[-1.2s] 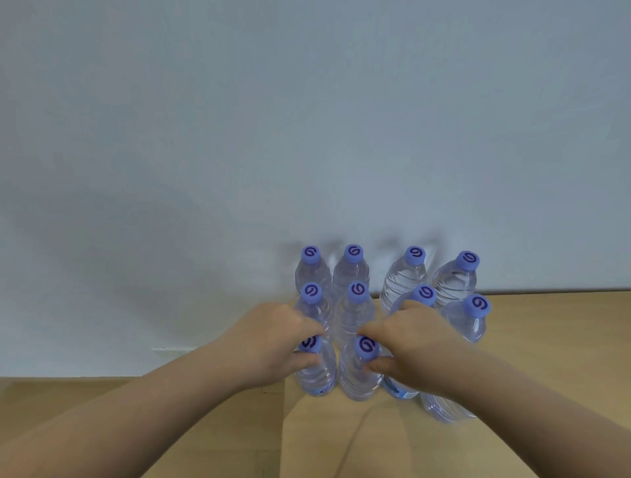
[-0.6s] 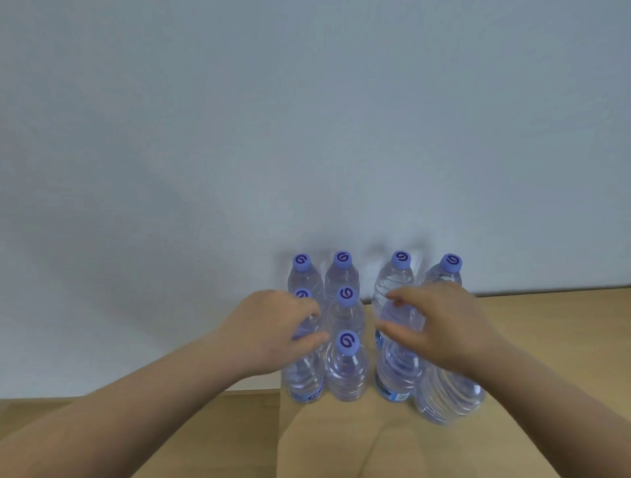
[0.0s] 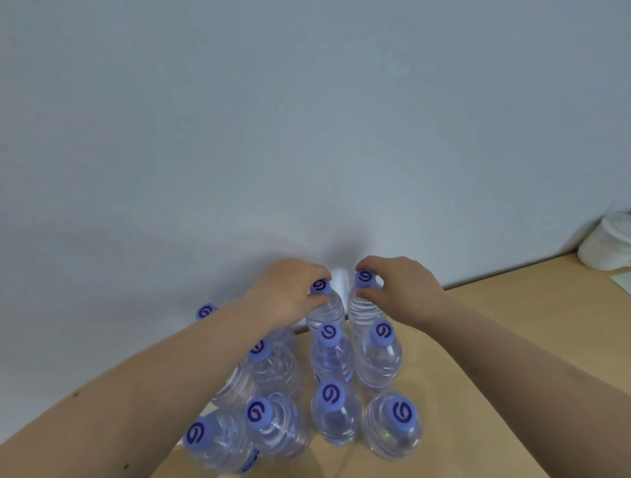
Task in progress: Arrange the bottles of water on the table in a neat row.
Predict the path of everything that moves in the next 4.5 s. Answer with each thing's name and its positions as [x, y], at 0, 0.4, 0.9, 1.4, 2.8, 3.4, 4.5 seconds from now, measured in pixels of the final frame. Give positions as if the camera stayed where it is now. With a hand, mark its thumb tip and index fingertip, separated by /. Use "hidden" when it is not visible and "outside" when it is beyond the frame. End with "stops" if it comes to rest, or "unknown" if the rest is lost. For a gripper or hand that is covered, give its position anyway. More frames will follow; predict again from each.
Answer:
clear water bottle with blue cap: [324, 307] [305, 314] [306, 305] stops
clear water bottle with blue cap: [366, 306] [343, 305] [343, 299] stops
clear water bottle with blue cap: [331, 355] [331, 355] [329, 358] [313, 357] stops
clear water bottle with blue cap: [378, 355] [378, 355] [378, 355] [354, 347] [359, 344] stops
clear water bottle with blue cap: [392, 424] [392, 424] [392, 424] [392, 424] [376, 393] [375, 396] [378, 385]
left hand: [330, 293]/[329, 275] [308, 295]/[299, 289] [346, 349]/[334, 323] [318, 337]/[320, 314] [332, 416]/[312, 391] [322, 405]/[307, 392] [329, 400]/[318, 387]
right hand: [360, 288]/[358, 271] [332, 284]/[333, 263] [356, 348]/[361, 316] [344, 327]/[349, 309] [368, 411]/[367, 360] [372, 397]/[370, 367] [374, 389]/[370, 357]

